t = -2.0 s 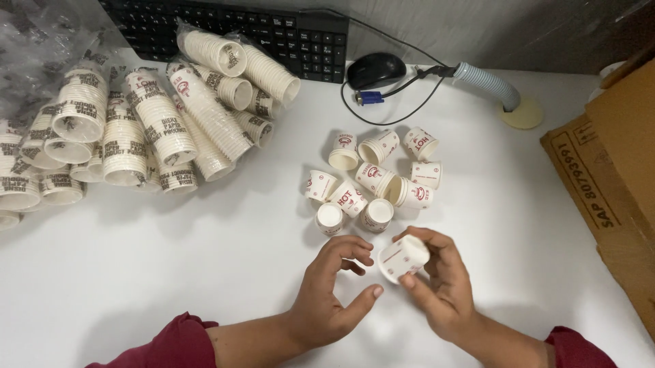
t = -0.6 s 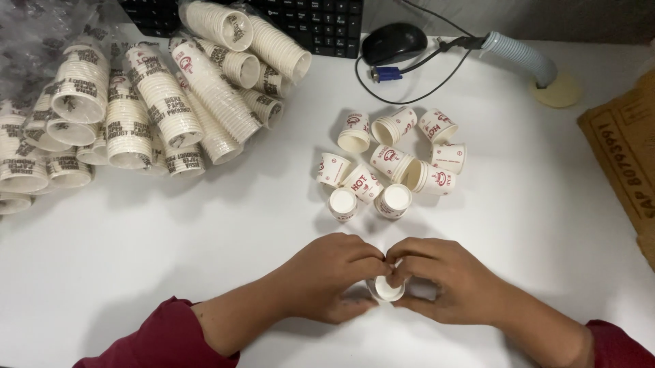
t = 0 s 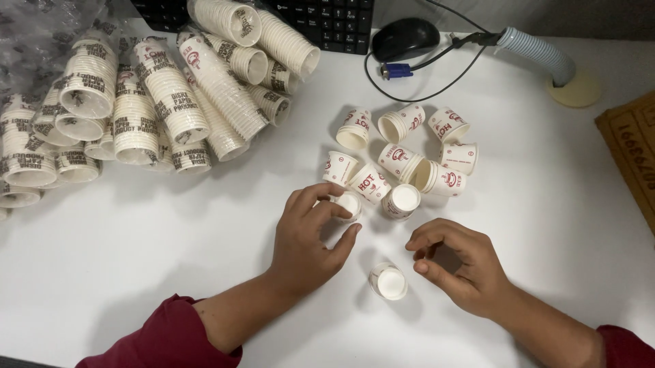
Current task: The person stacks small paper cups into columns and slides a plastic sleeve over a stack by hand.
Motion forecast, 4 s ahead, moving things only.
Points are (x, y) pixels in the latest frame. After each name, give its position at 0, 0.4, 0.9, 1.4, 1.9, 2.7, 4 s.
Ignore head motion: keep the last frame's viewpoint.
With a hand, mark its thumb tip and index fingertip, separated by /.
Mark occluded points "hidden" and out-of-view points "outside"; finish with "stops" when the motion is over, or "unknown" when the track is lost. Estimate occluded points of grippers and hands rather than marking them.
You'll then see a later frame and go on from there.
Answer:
small white paper cup with red print: (347, 206) (372, 231) (428, 236) (417, 240) (411, 273) (396, 274) (394, 277)
left hand: (354, 229)/(345, 215) (359, 239)/(348, 232) (395, 310)/(382, 223) (398, 301)/(380, 212) (394, 292)/(397, 269) (385, 293)/(385, 275) (377, 245)/(381, 223)
right hand: (416, 265)/(414, 252) (406, 278)/(409, 245) (429, 261)/(438, 218) (433, 255)/(428, 212) (423, 280)/(413, 267) (418, 282)/(405, 271) (409, 241)/(387, 212)

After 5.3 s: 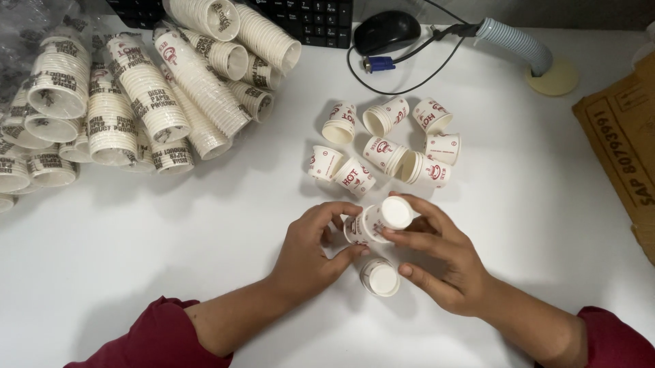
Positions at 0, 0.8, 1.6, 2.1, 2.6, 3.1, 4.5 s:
small white paper cup with red print: (388, 218) (446, 214) (410, 246) (394, 277) (386, 279) (383, 276) (382, 273)
small white paper cup with red print: (356, 228) (388, 187) (388, 187) (388, 187) (388, 187) (388, 187) (400, 211)
left hand: (366, 252)/(358, 213) (370, 254)/(382, 232) (384, 298)/(395, 254) (380, 288)/(388, 264) (369, 288)/(378, 268) (377, 297)/(380, 282) (375, 268)/(388, 218)
right hand: (399, 271)/(382, 240) (443, 234)/(466, 201) (413, 279)/(427, 241) (408, 293)/(411, 261) (401, 294)/(397, 272) (392, 292)/(390, 281) (402, 233)/(406, 197)

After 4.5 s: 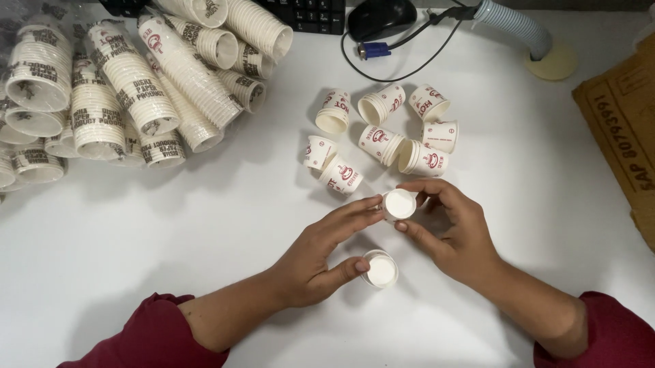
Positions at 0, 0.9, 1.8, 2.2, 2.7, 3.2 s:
small white paper cup with red print: (397, 205) (415, 220) (400, 259) (393, 273) (381, 268) (381, 268)
left hand: (372, 264)/(384, 213) (371, 264)/(373, 231) (374, 299)/(383, 255) (372, 280)/(383, 272) (368, 280)/(366, 272) (375, 285)/(371, 275)
right hand: (399, 227)/(402, 190) (439, 221)/(424, 192) (410, 276)/(413, 224) (401, 296)/(397, 264) (389, 290)/(393, 269) (391, 275)/(389, 255)

